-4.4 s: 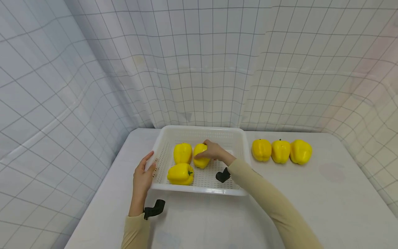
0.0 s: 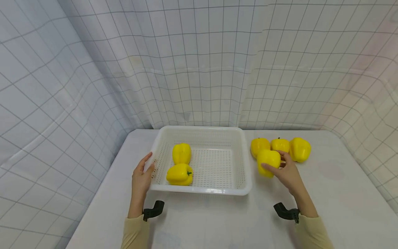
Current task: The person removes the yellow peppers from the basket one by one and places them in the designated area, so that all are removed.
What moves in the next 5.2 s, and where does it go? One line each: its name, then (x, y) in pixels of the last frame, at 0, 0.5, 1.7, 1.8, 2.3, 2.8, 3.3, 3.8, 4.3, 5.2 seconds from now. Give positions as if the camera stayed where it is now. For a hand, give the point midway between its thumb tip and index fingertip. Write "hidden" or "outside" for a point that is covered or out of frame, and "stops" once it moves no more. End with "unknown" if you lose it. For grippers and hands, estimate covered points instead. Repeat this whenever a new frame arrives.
yellow bell pepper: (269, 163) (266, 170) stops
right hand: (262, 158) (258, 165) (259, 164) (259, 164) (261, 164) (266, 159) (266, 159) (261, 160) (245, 152) (184, 160)

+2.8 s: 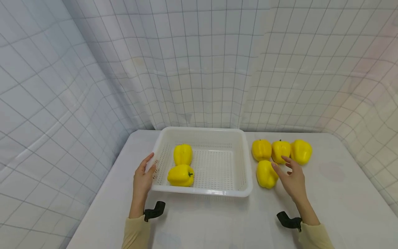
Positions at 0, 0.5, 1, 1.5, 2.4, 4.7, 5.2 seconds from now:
right hand: (267, 161) (267, 161) (263, 162) (246, 153) (185, 161) (179, 171) (180, 170)

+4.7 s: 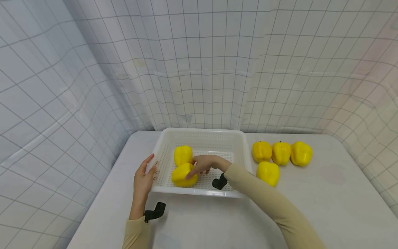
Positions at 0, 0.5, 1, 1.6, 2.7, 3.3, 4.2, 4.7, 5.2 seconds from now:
yellow bell pepper: (185, 175) (188, 175) (190, 176) (190, 177) (197, 168) (213, 158) (257, 147) (288, 152) (299, 165)
right hand: (179, 172) (181, 170) (181, 171) (180, 172) (187, 160) (202, 151) (251, 140) (280, 143) (294, 157)

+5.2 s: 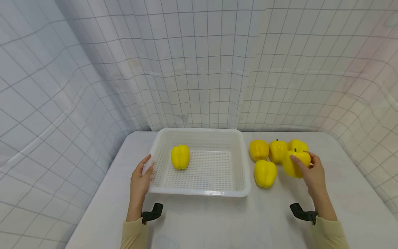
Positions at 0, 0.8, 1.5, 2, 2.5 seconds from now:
yellow bell pepper: (296, 163) (288, 174) stops
right hand: (290, 155) (281, 164) (278, 164) (281, 161) (256, 143)

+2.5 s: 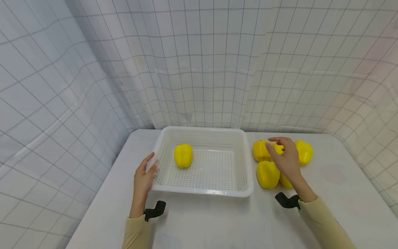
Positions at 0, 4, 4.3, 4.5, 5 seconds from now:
yellow bell pepper: (183, 156) hidden hidden (205, 160) (205, 156)

